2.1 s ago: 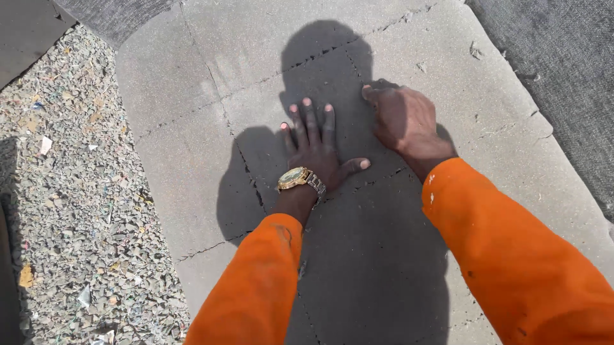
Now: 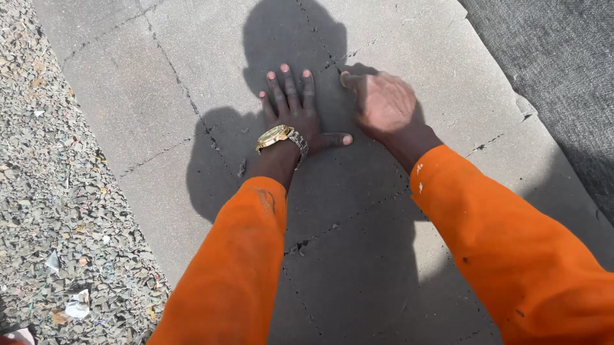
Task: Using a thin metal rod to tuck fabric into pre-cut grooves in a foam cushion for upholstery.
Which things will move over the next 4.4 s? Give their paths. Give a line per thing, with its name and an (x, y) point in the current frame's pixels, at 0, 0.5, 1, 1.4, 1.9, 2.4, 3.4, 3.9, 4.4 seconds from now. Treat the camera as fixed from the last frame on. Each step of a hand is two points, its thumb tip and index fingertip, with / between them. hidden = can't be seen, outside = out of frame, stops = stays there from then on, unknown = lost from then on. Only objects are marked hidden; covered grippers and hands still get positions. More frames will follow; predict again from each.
thin flat metal blade: hidden hidden hidden (384, 146) (408, 185) (424, 200) (456, 245) stops
left hand: (355, 140)/(305, 71) (354, 140)/(305, 71) (356, 140)/(305, 71) (357, 139)/(306, 71) (355, 138)/(306, 74) (367, 166)/(322, 96) (418, 260)/(395, 166) (419, 258)/(396, 166) (424, 271)/(402, 207)
right hand: (386, 75)/(369, 68) (377, 118)/(354, 98) (408, 165)/(378, 133) (420, 194)/(392, 156) (444, 235)/(419, 194) (459, 257)/(431, 215) (452, 341)/(502, 268) (452, 338)/(502, 267) (456, 339)/(500, 262)

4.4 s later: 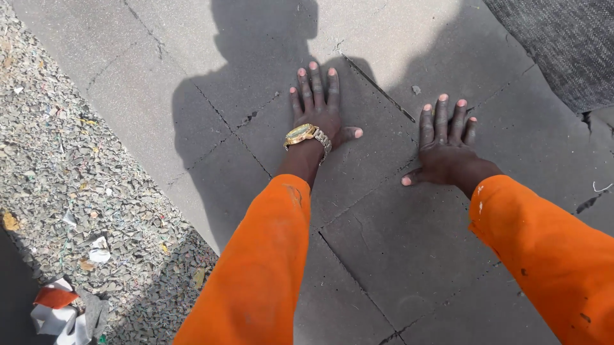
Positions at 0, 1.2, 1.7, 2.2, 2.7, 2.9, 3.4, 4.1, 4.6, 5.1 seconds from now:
thin flat metal blade: (378, 88) (362, 73) (368, 88) (353, 79) (341, 72) (344, 73) (383, 115) (437, 166) (459, 182) (466, 191)
left hand: (363, 128)/(331, 70) (401, 189)/(352, 130) (400, 187)/(352, 129) (401, 187)/(354, 128) (400, 187)/(354, 128) (401, 187)/(354, 128) (402, 187)/(352, 127) (401, 184)/(351, 126) stops
right hand: (400, 184)/(428, 107) (379, 95)/(378, 85) (388, 106)/(373, 85) (373, 94)/(360, 73) (368, 94)/(357, 74) (371, 94)/(358, 76) (411, 129)/(393, 111) (460, 184)/(437, 161) (477, 213)/(451, 178) (475, 218)/(450, 184)

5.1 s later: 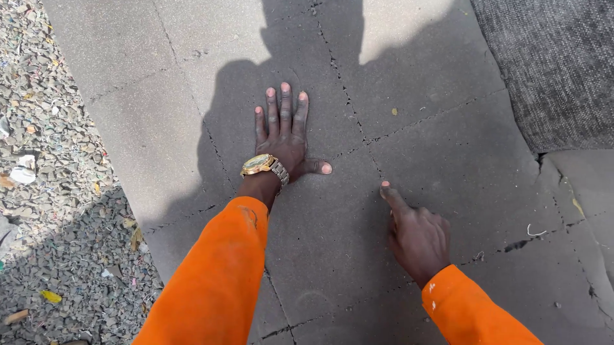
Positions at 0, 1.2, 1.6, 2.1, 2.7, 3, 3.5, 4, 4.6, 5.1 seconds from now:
thin flat metal blade: (382, 179) hidden outside outside outside outside outside outside outside outside
steel hammer with black grip: hidden outside outside outside (474, 230) stops
left hand: (339, 172)/(302, 95) (410, 292)/(383, 210) (412, 293)/(387, 212) (423, 285)/(383, 210) (427, 278)/(380, 205) (421, 277)/(378, 205) (423, 289)/(384, 228) outside/(392, 264) (434, 342)/(391, 260) (433, 339)/(391, 259)
right hand: (405, 231)/(390, 190) (434, 313)/(422, 269) outside/(475, 322) outside outside (455, 340)/outside outside outside outside outside

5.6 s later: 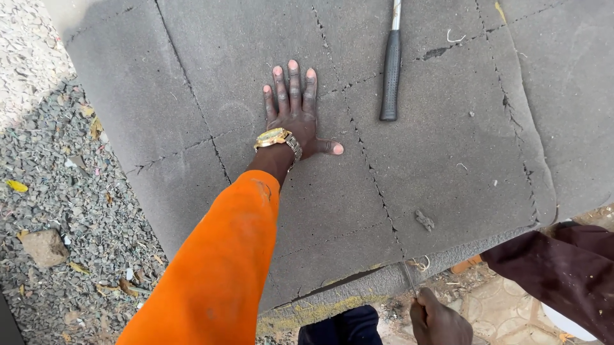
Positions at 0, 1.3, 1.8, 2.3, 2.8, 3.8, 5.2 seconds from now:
thin flat metal blade: (411, 282) (564, 66) (527, 47) (495, 79) (494, 81) outside outside
left hand: (348, 155)/(310, 75) (359, 213)/(326, 130) (358, 209)/(327, 128) (371, 261)/(291, 262) (345, 288)/(327, 267) (374, 25)/(281, 10) (366, 39)/(276, 17)
right hand: (416, 308)/(427, 319) (469, 126)/(477, 132) (459, 106)/(474, 123) (457, 108)/(466, 125) (456, 109)/(469, 131) outside (508, 48)/(517, 58)

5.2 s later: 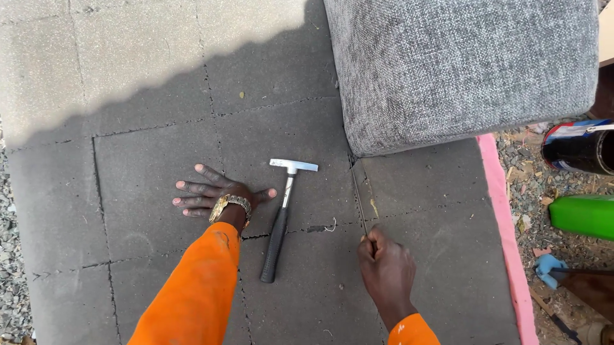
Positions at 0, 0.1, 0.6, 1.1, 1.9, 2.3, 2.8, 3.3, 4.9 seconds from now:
thin flat metal blade: (363, 218) (367, 229) (370, 243) (369, 243) (377, 290) (385, 314) (386, 329) outside hidden
left hand: (277, 190)/(196, 166) (277, 189)/(195, 166) (278, 189)/(197, 166) (277, 188)/(197, 166) (278, 187)/(197, 166) (276, 184)/(199, 169) (359, 279)/(349, 225) (373, 298)/(364, 229) (374, 314)/(361, 267)
right hand: (370, 244)/(372, 257) (373, 255)/(378, 268) (379, 269)/(383, 284) (374, 263)/(377, 275) (382, 304)/(386, 318) (387, 327)/(390, 339) outside outside unknown

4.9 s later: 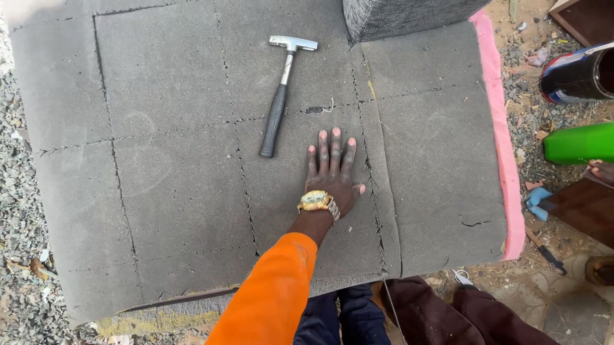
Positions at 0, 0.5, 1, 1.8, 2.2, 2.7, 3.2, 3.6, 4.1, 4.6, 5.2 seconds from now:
thin flat metal blade: hidden hidden (399, 275) (347, 250) (301, 213) (70, 176) (83, 135) (86, 142) (129, 140) (148, 140) (92, 146)
left hand: (363, 189)/(352, 141) (352, 278)/(358, 220) (253, 242)/(244, 209) (197, 265)/(182, 234) (163, 267)/(142, 234) (48, 240)/(17, 212) (66, 214)/(29, 191) (86, 218)/(50, 189) (75, 201)/(86, 189) outside/(27, 173) (9, 182)/(58, 166)

